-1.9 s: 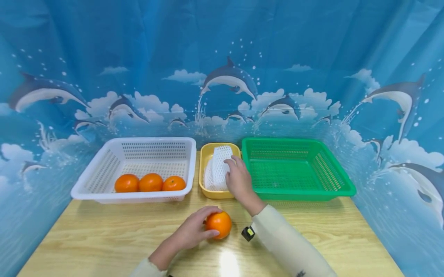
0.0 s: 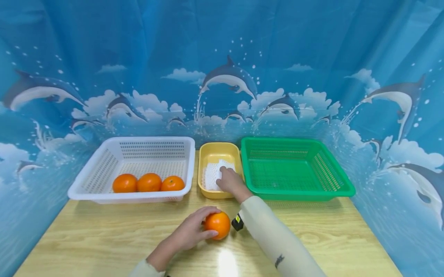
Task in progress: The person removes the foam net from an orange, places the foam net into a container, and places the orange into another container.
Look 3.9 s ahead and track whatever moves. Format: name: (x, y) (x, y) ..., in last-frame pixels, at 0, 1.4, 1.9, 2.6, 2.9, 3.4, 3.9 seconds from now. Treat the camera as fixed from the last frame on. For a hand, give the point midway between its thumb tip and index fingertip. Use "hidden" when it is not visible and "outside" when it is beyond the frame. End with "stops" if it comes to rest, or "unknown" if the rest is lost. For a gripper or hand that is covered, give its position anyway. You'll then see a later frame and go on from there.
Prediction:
orange: (217, 225) (217, 226) (217, 226) (217, 226) (217, 225) (213, 226) (199, 217)
left hand: (219, 223) (218, 223) (218, 223) (218, 223) (219, 223) (214, 221) (200, 212)
right hand: (219, 175) (213, 164) (195, 168) (187, 174) (187, 174) unknown

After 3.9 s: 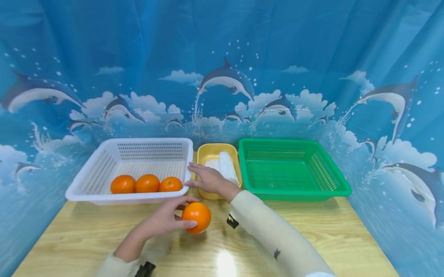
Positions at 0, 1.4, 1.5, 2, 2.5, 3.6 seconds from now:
orange: (196, 218) (175, 164) (175, 164) (175, 164) (177, 166) (176, 169)
left hand: (197, 212) (174, 160) (174, 159) (175, 160) (175, 162) (176, 163)

